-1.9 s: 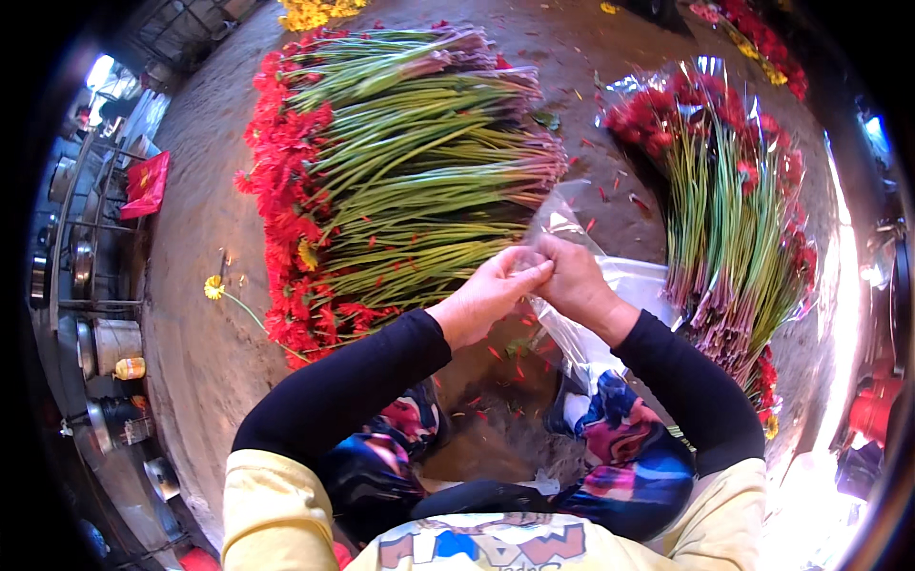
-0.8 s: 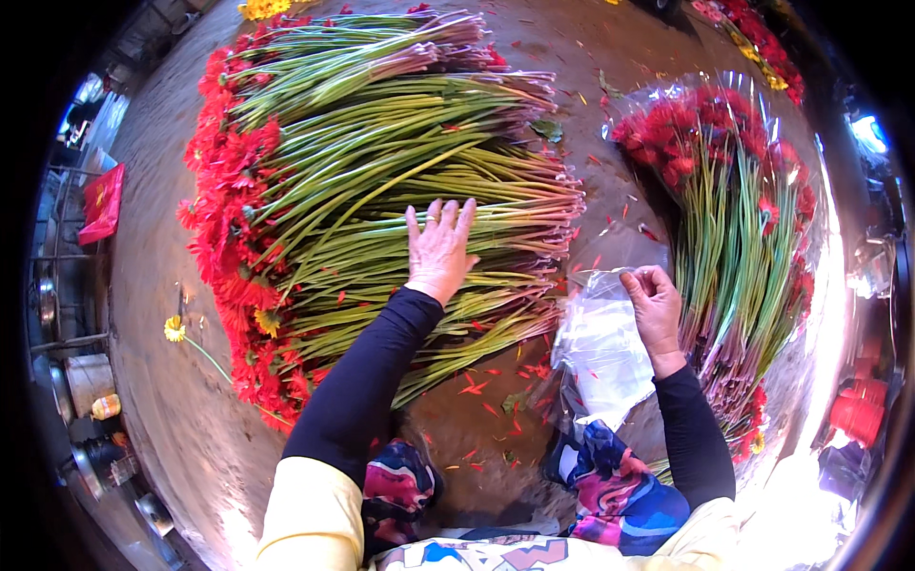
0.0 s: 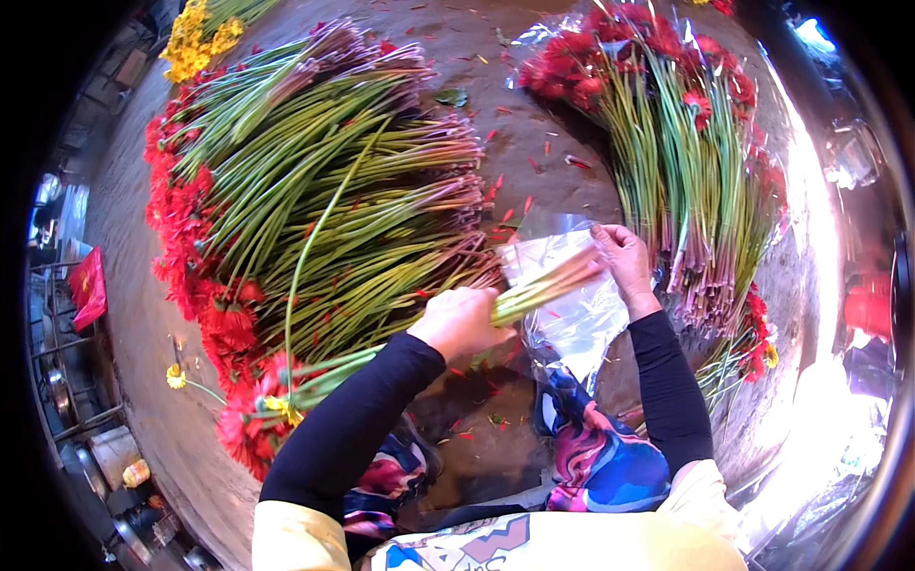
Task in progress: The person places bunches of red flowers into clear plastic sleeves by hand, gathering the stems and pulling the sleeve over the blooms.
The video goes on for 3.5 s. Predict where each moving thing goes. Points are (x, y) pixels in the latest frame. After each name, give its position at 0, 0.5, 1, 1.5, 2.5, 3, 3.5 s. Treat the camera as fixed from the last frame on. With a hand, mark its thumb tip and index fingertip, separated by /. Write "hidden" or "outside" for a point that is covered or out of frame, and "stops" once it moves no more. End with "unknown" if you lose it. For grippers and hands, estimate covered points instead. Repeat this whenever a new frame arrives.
bunch of red gerberas: (415, 343) (451, 318) (497, 279) (496, 237) (522, 265) (521, 259) (531, 247)
clear plastic sleeve: (555, 271) (571, 255) (608, 166) (524, 122) (524, 232) (531, 221) (535, 205)
left hand: (512, 334)/(487, 308) (523, 316)/(505, 298) (558, 259)/(543, 256) (532, 157)/(522, 170) (474, 308)/(477, 300) (529, 265)/(507, 246) (500, 226)/(503, 235)
right hand: (592, 226)/(592, 232) (595, 218)/(596, 215) (579, 220)/(581, 208) (496, 323)/(497, 277) (509, 252)/(510, 240) (538, 242)/(542, 216) (547, 326)/(531, 307)

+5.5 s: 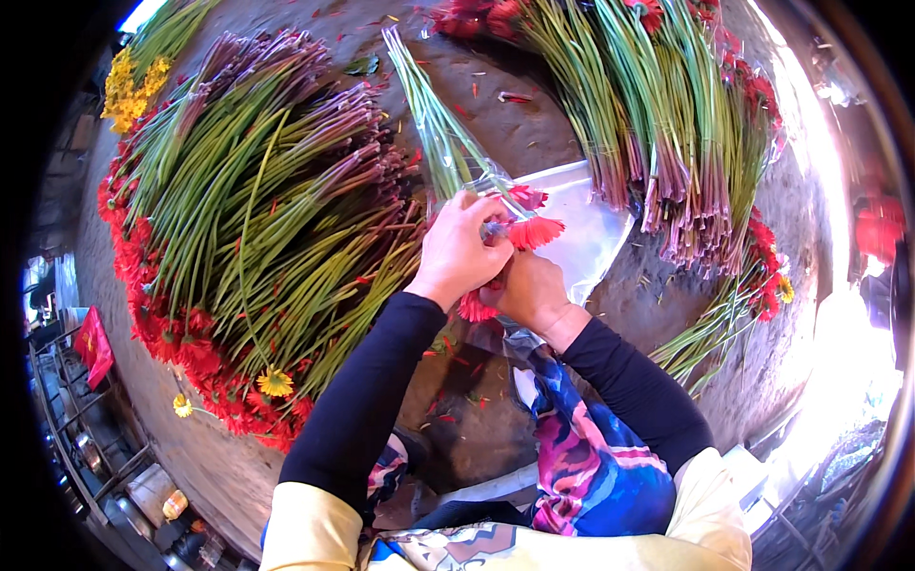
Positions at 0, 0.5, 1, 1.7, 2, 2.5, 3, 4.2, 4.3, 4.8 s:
bunch of red gerberas: (465, 193) (457, 193) (467, 188) (467, 191) (464, 194) (447, 196) (446, 230) (211, 199) (244, 212) (358, 124)
clear plastic sleeve: (465, 183) (459, 186) (473, 187) (475, 213) (464, 210) (451, 221) (424, 282) (115, 259) (152, 271) (245, 64)
left hand: (502, 239)/(497, 212) (520, 239)/(518, 234) (495, 260)/(497, 219) (462, 306)/(471, 285) (417, 229)/(432, 221) (397, 260)/(451, 230) (379, 340)/(410, 288) (219, 331)/(225, 286) (222, 300)/(225, 261) (338, 108)/(377, 98)
right hand: (487, 287)/(496, 260) (485, 286)/(496, 258) (493, 277)/(503, 248) (494, 258)/(497, 222) (468, 262)/(480, 226) (530, 257)/(580, 198) (503, 298)/(486, 256) (211, 294)/(210, 265) (253, 312)/(245, 276) (520, 306)/(540, 230)

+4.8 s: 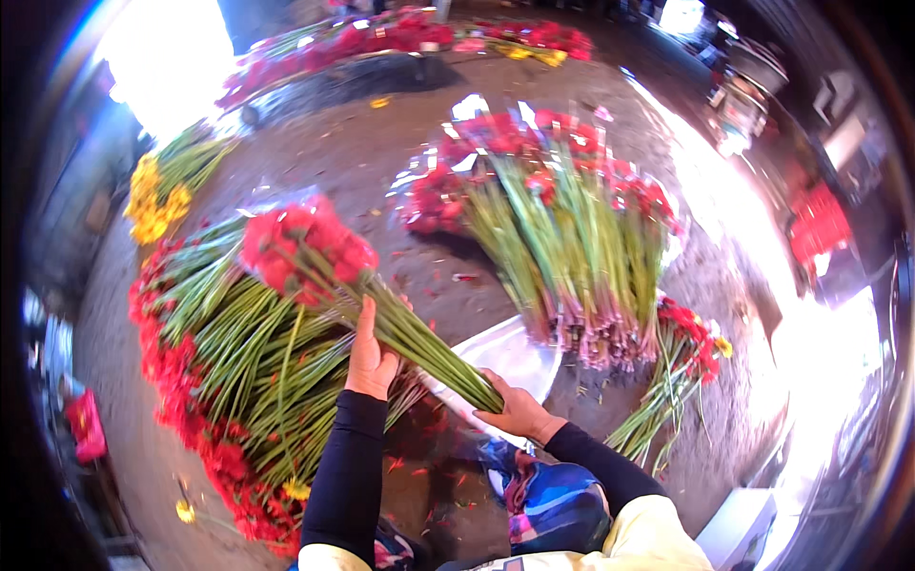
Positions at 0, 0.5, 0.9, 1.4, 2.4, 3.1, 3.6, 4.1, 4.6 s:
bunch of red gerberas: (365, 303) (563, 235) stops
clear plastic sleeve: (315, 260) (610, 134) hidden hidden hidden hidden hidden hidden hidden
clear plastic sleeve: hidden hidden hidden (490, 381) (472, 416) (480, 419) (474, 399) (482, 395) (443, 389)
left hand: (373, 301)/(389, 295) (628, 319)/(603, 272) (493, 377)/(481, 366) (463, 420)/(464, 420) (409, 435)/(409, 433) (459, 417)/(459, 418) (466, 417)/(465, 419) (484, 423)/(480, 412) (426, 396)/(381, 358)
right hand: (480, 414)/(486, 366) (615, 289)/(642, 260) (498, 381)/(498, 364) (477, 409)/(484, 399) (461, 403)/(468, 399) (477, 395)/(477, 398) (480, 399)/(483, 397) (490, 343)/(487, 351) (460, 337)/(459, 343)

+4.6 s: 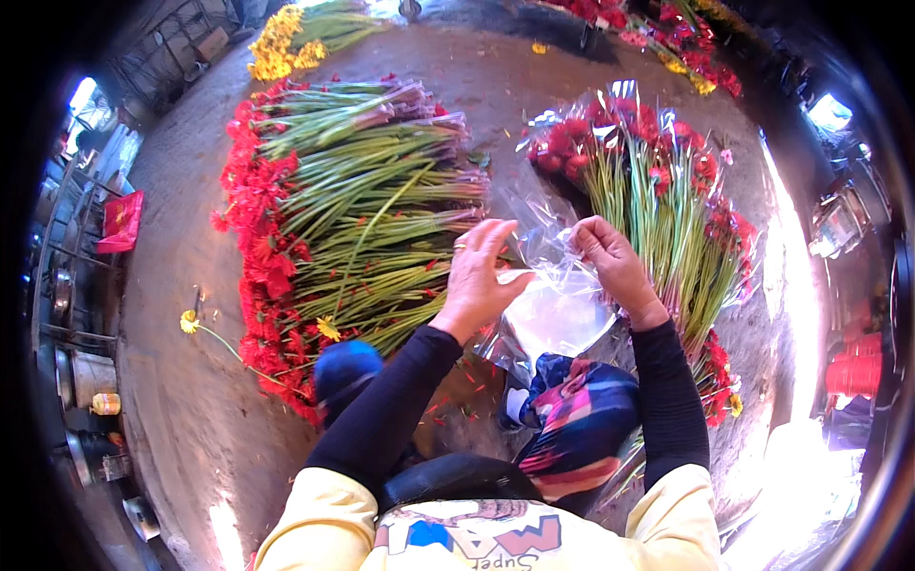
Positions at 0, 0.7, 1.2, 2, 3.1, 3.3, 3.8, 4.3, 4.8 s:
bunch of red gerberas: hidden hidden (332, 165) (360, 175) (379, 191) (379, 191) (385, 202) (403, 263) (399, 284)
clear plastic sleeve: (543, 271) (446, 239) (480, 191) (465, 200) (514, 253) (513, 223) (530, 257) (538, 271) (520, 251)
left hand: (527, 272)/(509, 222) (448, 244)/(449, 233) (480, 227)/(490, 202) (388, 186)/(389, 172) (409, 248)/(403, 225) (412, 214)/(417, 175) (412, 220)/(416, 197) (461, 267)/(447, 250) (455, 283)/(438, 274)
right hand: (580, 234)/(575, 239) (448, 206)/(468, 202) (512, 146)/(509, 151) (451, 188)/(455, 190) (545, 214)/(548, 217) (539, 204)/(548, 196) (556, 220)/(558, 223) (561, 231)/(562, 232) (537, 243)/(536, 235)

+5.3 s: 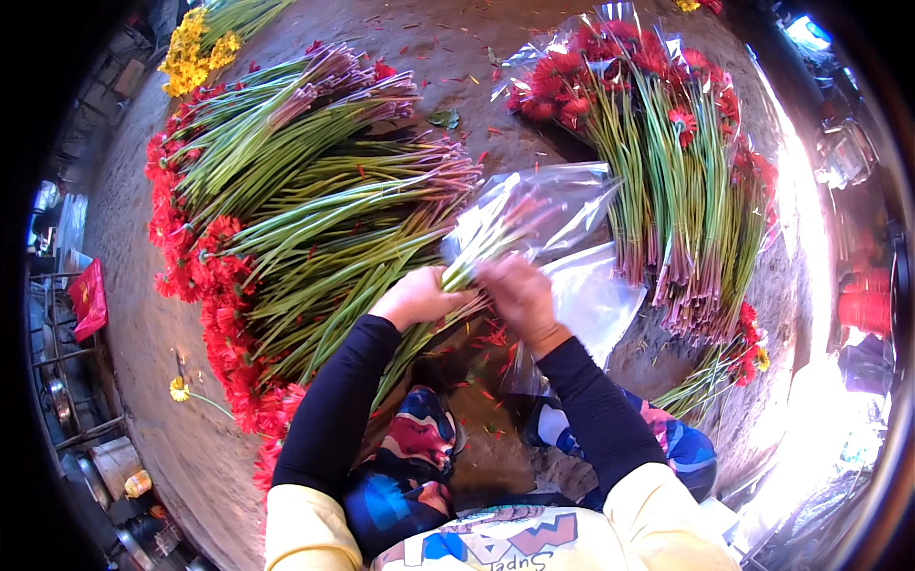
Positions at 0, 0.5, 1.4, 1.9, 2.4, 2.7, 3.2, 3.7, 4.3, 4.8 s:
bunch of red gerberas: (407, 317) (440, 282) (479, 205) (519, 213) (513, 231) (516, 241) (506, 247) (495, 230) (529, 239) (512, 258)
clear plastic sleeve: (526, 214) (524, 166) (477, 66) (494, 73) (489, 92) (496, 108) (461, 116) (487, 141) (533, 196) (526, 207)
left hand: (477, 295)/(464, 294) (490, 264)/(483, 264) (494, 117)/(489, 139) (473, 153)/(464, 160) (469, 161)/(468, 157) (474, 197)/(465, 188) (482, 200)/(487, 179) (471, 222)/(474, 210) (477, 280)/(473, 273) (502, 259)/(499, 263)
right hand: (497, 273)/(490, 262) (498, 230)/(496, 220) (458, 279)/(497, 214) (503, 277)/(514, 242) (503, 309)/(512, 273) (501, 300)/(515, 265) (500, 302)/(524, 263) (491, 309)/(499, 265) (517, 246)/(518, 234) (523, 196)/(529, 193)

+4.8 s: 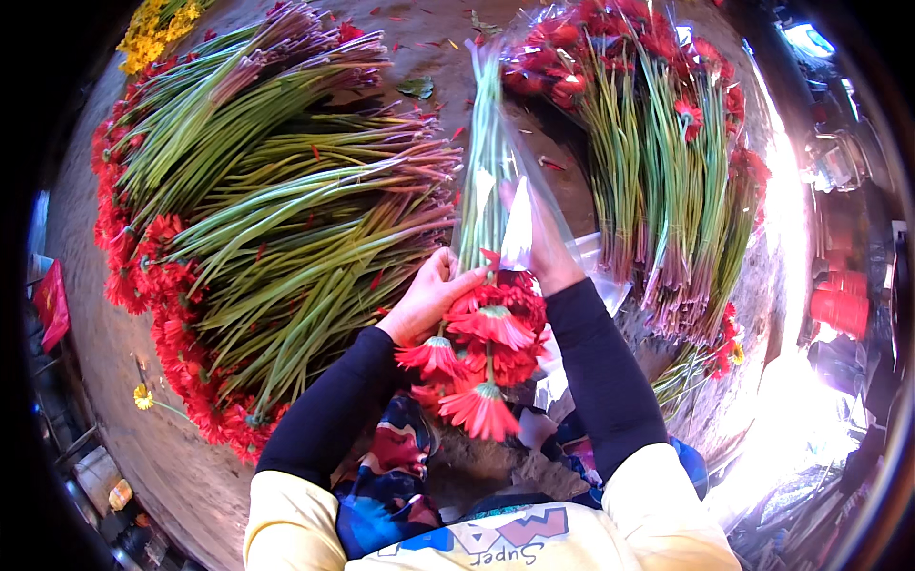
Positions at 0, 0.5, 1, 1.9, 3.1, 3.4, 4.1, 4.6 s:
bunch of red gerberas: (483, 264) (493, 263) (499, 280) (487, 296) (492, 307) (494, 297) (463, 308) (419, 309)
clear plastic sleeve: (500, 200) (501, 210) (510, 257) (496, 281) (498, 316) (491, 301) (468, 362) (418, 367)
left hand: (471, 263)/(467, 266) (467, 249)/(473, 251) (463, 341)/(447, 345) (463, 342)/(478, 328) (482, 380)/(471, 317) (464, 366)/(470, 327) (404, 380)/(406, 355) (370, 406)/(374, 386)
right hand: (498, 188)/(502, 179) (494, 350)/(501, 313) (520, 329)/(513, 301) (463, 331)/(486, 293) (532, 364)/(564, 330) (555, 312)/(587, 309) (545, 330)/(549, 310) (455, 259)/(434, 237)

